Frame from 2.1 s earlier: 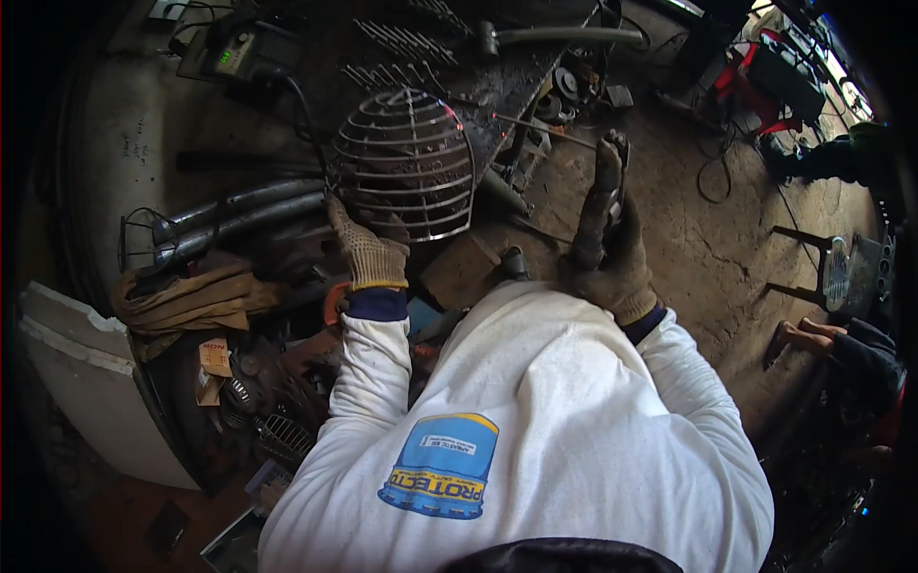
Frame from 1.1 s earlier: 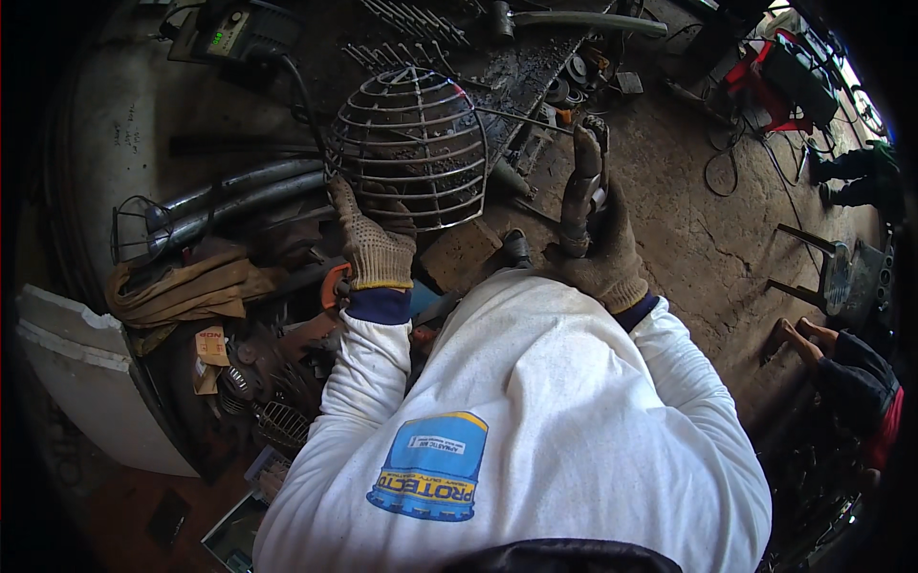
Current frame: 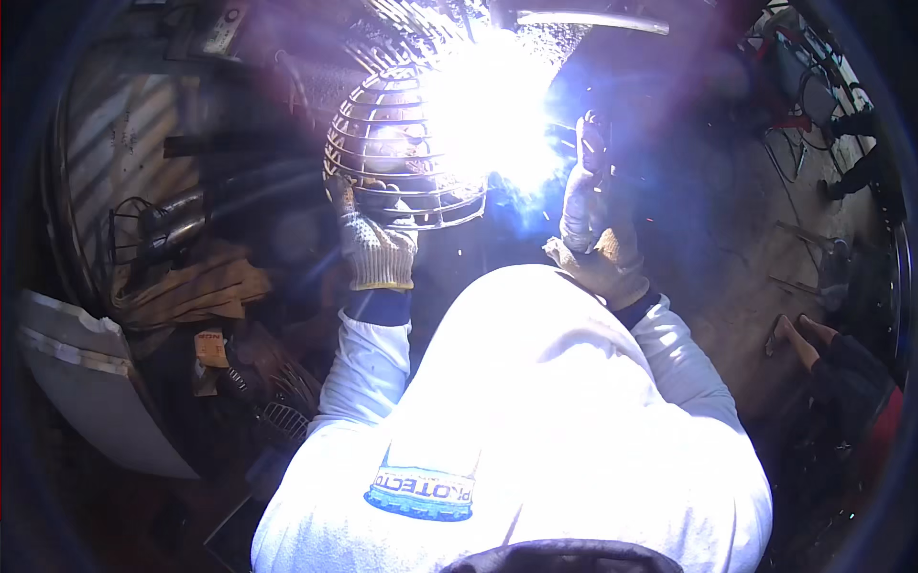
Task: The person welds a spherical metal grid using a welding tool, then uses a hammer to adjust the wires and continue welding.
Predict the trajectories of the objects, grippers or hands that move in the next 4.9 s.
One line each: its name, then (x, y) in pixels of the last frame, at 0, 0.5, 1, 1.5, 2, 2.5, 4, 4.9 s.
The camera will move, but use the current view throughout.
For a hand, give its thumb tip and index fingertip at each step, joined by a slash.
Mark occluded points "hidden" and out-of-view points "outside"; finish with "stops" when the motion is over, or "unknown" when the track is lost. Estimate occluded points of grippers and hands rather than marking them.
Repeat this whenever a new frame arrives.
domed metal wire grid: (407, 148) (413, 144) (410, 146) (411, 145) (407, 146) (411, 149) (411, 144) (373, 121)
welding electrode holder with rod: (585, 180) (589, 180) (585, 185) (581, 185) (575, 183) (590, 183) (593, 194) (625, 202)
left hand: (332, 181)/(356, 181) (339, 168)/(355, 154) (336, 171)/(353, 157) (335, 165)/(355, 152) (339, 173)/(350, 167) (335, 167)/(353, 157) (337, 167)/(357, 157) (293, 170)/(312, 141)
right hand: (553, 241)/(587, 173) (567, 221)/(584, 165) (552, 250)/(604, 167) (550, 253)/(598, 169) (554, 220)/(580, 171) (560, 226)/(583, 175) (560, 256)/(605, 179) (578, 257)/(639, 191)

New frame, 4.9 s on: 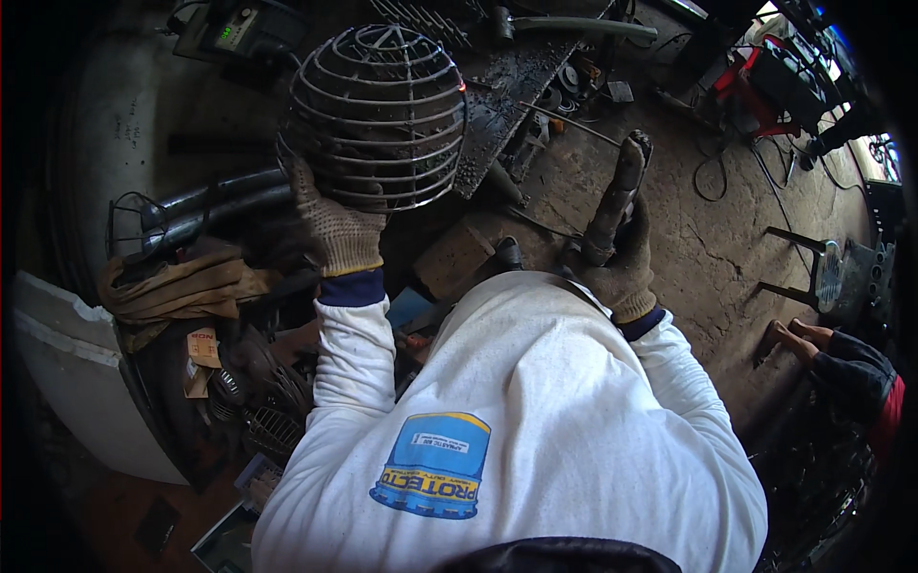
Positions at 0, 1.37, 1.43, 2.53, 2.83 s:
welding electrode holder with rod: (617, 196) (592, 190) (589, 189) (577, 184) (584, 183)
right hand: (572, 251)/(630, 185) (557, 253)/(611, 173) (555, 252)/(611, 170) (544, 247)/(605, 165) (552, 234)/(586, 178)

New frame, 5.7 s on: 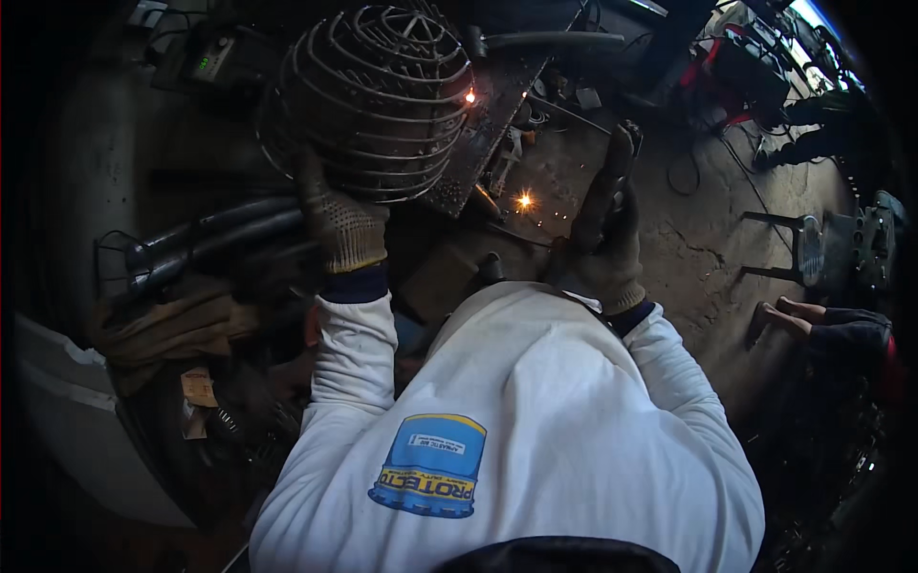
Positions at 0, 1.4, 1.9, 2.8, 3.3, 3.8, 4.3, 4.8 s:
domed metal wire grid: (369, 105) (397, 69) (397, 71) (395, 70) (395, 71) (404, 85) stops
welding electrode holder with rod: (605, 186) (584, 132) (578, 132) (596, 127) (591, 131) (598, 134) (573, 134) (558, 135)
left hand: (300, 149)/(328, 116) (344, 104)/(346, 90) (341, 105)/(348, 93) (345, 105)/(353, 88) (339, 102)/(348, 87) (330, 110)/(342, 101) (338, 111)/(350, 108) (341, 110)/(354, 109)
right hand: (572, 221)/(582, 188) (566, 197)/(600, 114) (565, 193)/(594, 115) (584, 165)/(584, 120) (570, 194)/(593, 119) (573, 198)/(604, 122) (554, 189)/(586, 114) (548, 193)/(578, 118)

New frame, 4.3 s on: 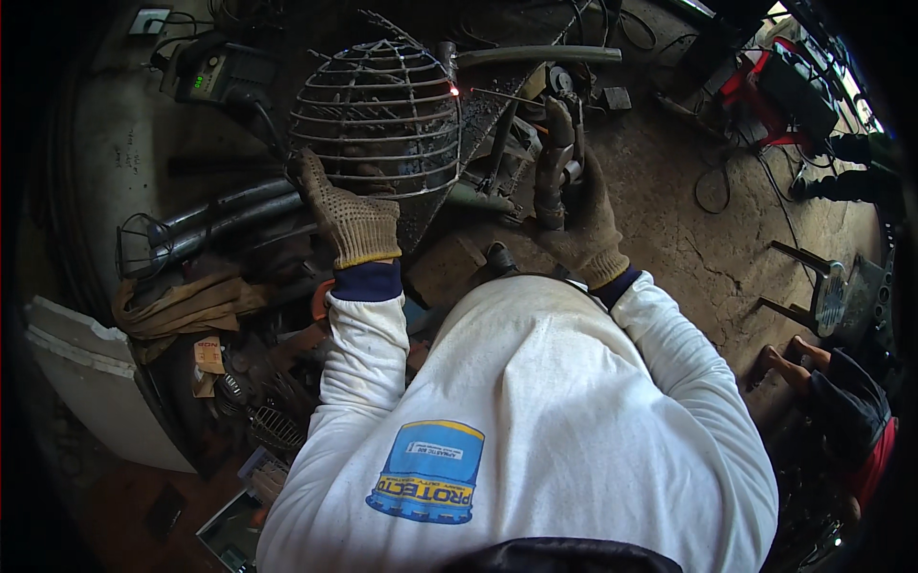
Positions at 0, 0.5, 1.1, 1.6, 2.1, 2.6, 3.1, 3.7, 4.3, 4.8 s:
left hand: (304, 150)/(320, 141) (307, 149)/(323, 141) (307, 153)/(327, 137) (304, 156)/(328, 126) (306, 154)/(323, 137) (304, 161)/(322, 140) (310, 157)/(325, 138) (307, 160)/(335, 126) (308, 155)/(324, 136) (308, 156)/(321, 137)
right hand: (529, 223)/(575, 140) (525, 225)/(567, 143) (544, 186)/(525, 156) (534, 207)/(557, 149) (515, 237)/(562, 151) (514, 225)/(548, 154) (516, 223)/(547, 153) (531, 197)/(539, 154) (514, 228)/(560, 140) (519, 200)/(541, 152)

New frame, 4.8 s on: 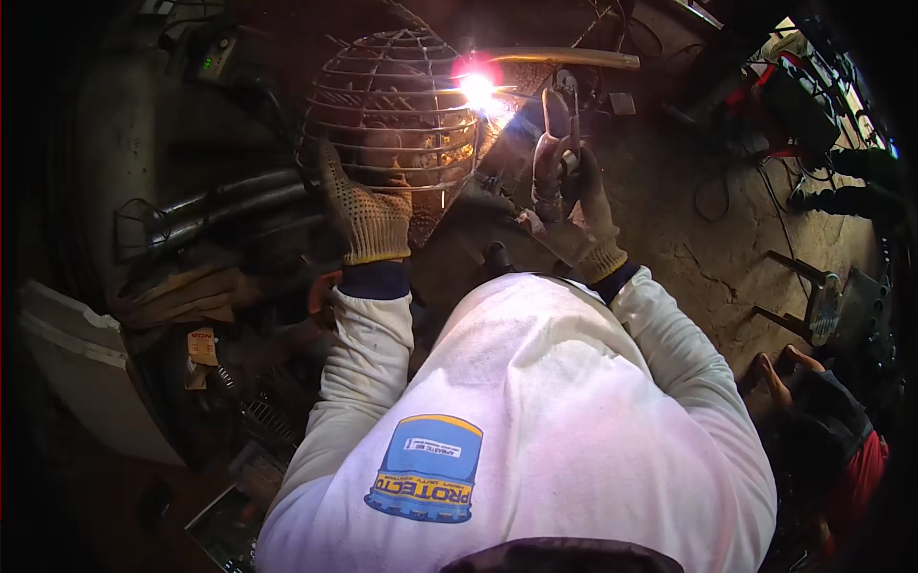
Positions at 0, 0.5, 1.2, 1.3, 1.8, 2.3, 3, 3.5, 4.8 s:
domed metal wire grid: (392, 112) (387, 111) (395, 109) (392, 106) (382, 107) (365, 98) (376, 98) (375, 99) (356, 122)
welding electrode holder with rod: (555, 155) (580, 160) (614, 168) (614, 167) (616, 167) (600, 178) (564, 175) (560, 174) (644, 165)
left hand: (324, 138)/(336, 120) (321, 139)/(341, 114) (309, 147)/(339, 133) (304, 148)/(336, 131) (298, 157)/(322, 129) (286, 157)/(308, 121) (303, 147)/(321, 118) (299, 145)/(314, 117) (246, 189)/(264, 162)
right hand: (530, 196)/(554, 150) (596, 181)/(561, 149) (563, 225)/(623, 165) (567, 225)/(623, 166) (568, 225)/(627, 165) (560, 240)/(614, 167) (536, 239)/(587, 153) (534, 238)/(580, 151) (597, 214)/(655, 163)

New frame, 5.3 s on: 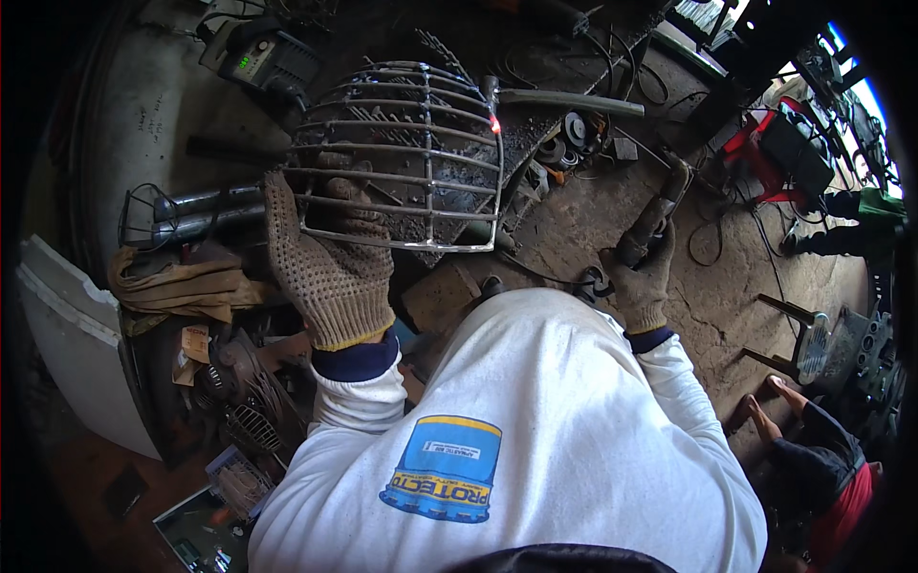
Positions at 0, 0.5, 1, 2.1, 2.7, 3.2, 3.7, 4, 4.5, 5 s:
domed metal wire grid: (397, 158) (390, 158) (390, 171) (384, 173) (399, 141) (385, 149) (386, 166) (356, 183) (364, 197) (427, 173)
welding electrode holder with rod: (654, 212) (652, 210) (716, 181) outside outside outside outside outside hidden hidden
metal hammer: (559, 97) (559, 97) (559, 97) (559, 97) (559, 97) (559, 97) (541, 103) (534, 107) (489, 135) (510, 78)
left hand: (272, 184)/(304, 163) (269, 182)/(300, 154) (293, 192)/(309, 167) (337, 227)/(310, 202) (328, 210)/(332, 175) (308, 215)/(317, 177) (305, 204)/(319, 183) (301, 228)/(306, 204) (394, 154)/(386, 158) (494, 185)/(472, 179)
right hand: (607, 252)/(660, 213) (602, 253)/(656, 214) (666, 232)/(709, 178) outside outside outside (551, 130)/(537, 90) (560, 110)/(555, 96) (507, 216)/(498, 147) (518, 123)/(521, 105)

